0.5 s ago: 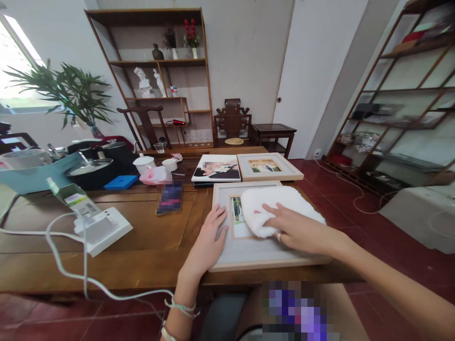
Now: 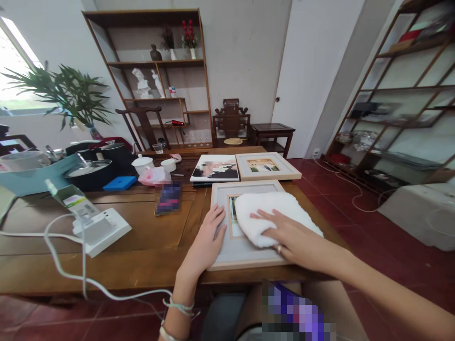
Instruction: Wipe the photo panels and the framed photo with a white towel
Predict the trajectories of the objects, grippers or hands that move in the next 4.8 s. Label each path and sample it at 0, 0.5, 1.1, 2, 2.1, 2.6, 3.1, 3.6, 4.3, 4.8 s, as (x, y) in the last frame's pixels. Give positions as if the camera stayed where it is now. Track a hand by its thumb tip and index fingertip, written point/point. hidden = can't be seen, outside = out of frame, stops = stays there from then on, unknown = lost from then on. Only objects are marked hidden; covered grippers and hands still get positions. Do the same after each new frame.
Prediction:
white towel: (273, 217) (260, 190) (275, 239) (258, 202) (264, 217) (265, 213) (260, 212) (269, 217) (271, 231) (292, 198)
right hand: (282, 246)/(259, 241) (264, 210)/(244, 207) (294, 272)/(267, 276) (268, 220)/(245, 224) (277, 237)/(255, 245) (275, 237)/(250, 234) (263, 234)/(245, 237) (274, 245)/(250, 237) (282, 262)/(257, 265) (306, 215)/(305, 218)

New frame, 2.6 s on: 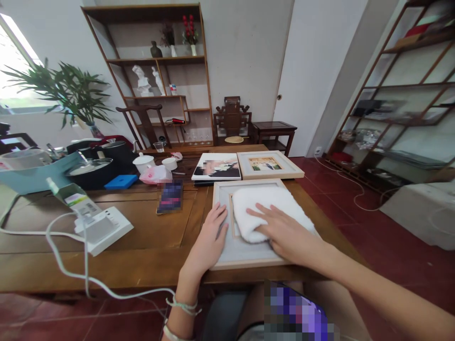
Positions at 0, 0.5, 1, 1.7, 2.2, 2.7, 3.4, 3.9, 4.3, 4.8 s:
white towel: (268, 212) (263, 211) (272, 216) (274, 230) (296, 198) (237, 194) (282, 173) (288, 204) (293, 220) (280, 183)
right hand: (278, 237)/(252, 234) (266, 234)/(247, 236) (277, 245)/(252, 236) (285, 262)/(260, 265) (310, 215)/(308, 217) (252, 209)/(227, 211) (293, 191)/(273, 187) (299, 225)/(279, 223) (318, 250)/(288, 242) (284, 199)/(266, 195)

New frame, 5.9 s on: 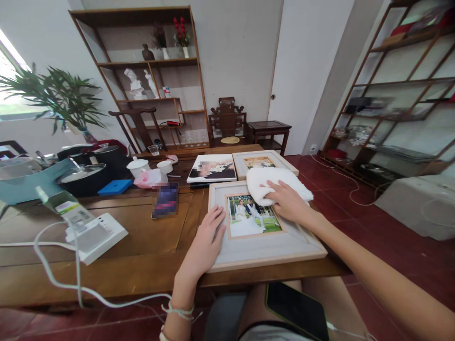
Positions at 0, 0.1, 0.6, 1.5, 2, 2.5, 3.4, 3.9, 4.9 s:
white towel: (276, 186) (278, 190) (294, 227) (296, 222) (286, 204) (283, 202) (277, 186) (294, 231) (276, 210)
right hand: (278, 202)/(261, 199) (281, 209)/(264, 207) (310, 257)/(280, 253) (310, 250)/(282, 251) (291, 227)/(268, 219) (285, 222)/(264, 220) (279, 203)/(261, 196) (310, 261)/(278, 260) (283, 232)/(261, 235)

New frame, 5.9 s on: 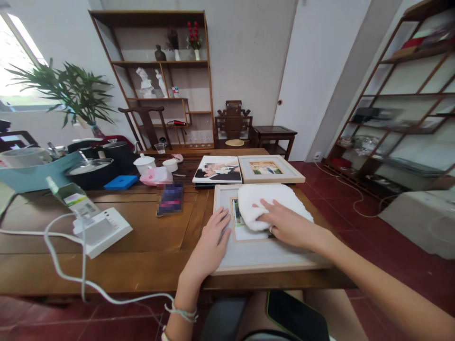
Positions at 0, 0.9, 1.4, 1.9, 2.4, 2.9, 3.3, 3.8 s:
white towel: (272, 206) (263, 188) (280, 256) (272, 197) (245, 195) (236, 189) (266, 188) (290, 217)
right hand: (277, 226)/(254, 223) (270, 206)/(247, 201) (304, 285)/(274, 292) (279, 215)/(256, 207) (249, 212)/(229, 210) (243, 204)/(223, 203) (275, 202)/(257, 205) (304, 237)/(285, 246)

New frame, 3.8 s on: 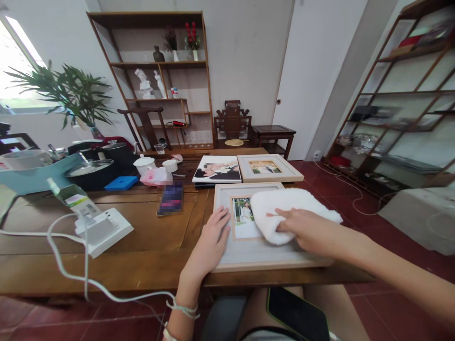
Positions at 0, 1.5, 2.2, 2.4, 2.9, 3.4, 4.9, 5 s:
white towel: (289, 214) (290, 203) (302, 234) (300, 234) (281, 189) (299, 234) (271, 223) (270, 209)
right hand: (302, 234)/(283, 243) (288, 221)/(269, 212) (311, 263)/(287, 258) (300, 266)/(277, 257) (277, 206)/(261, 198) (306, 261)/(282, 258) (276, 250)/(254, 244) (273, 231)/(253, 227)

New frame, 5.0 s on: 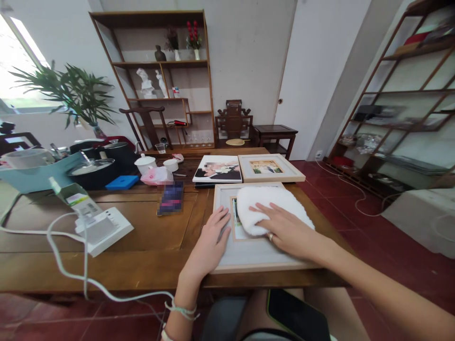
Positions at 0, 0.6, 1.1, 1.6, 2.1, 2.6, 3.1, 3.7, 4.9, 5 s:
white towel: (271, 209) (272, 226) (269, 219) (261, 198) (270, 238) (256, 187) (261, 236) (263, 235) (302, 204) (303, 208)
left hand: (230, 227)/(234, 215) (230, 227)/(233, 215) (228, 228)/(233, 215) (230, 226)/(233, 215) (230, 225)/(235, 214) (227, 222)/(226, 204) (228, 222)/(228, 204) (226, 218)/(231, 208) (237, 230)/(237, 216) (238, 233)/(236, 217)
right hand: (273, 233)/(253, 228) (277, 248)/(260, 253) (276, 245)/(252, 241) (263, 217)/(244, 216) (288, 270)/(259, 275) (257, 207)/(237, 199) (264, 263)/(245, 266) (276, 269)/(248, 269) (309, 227)/(290, 224) (313, 234)/(291, 231)

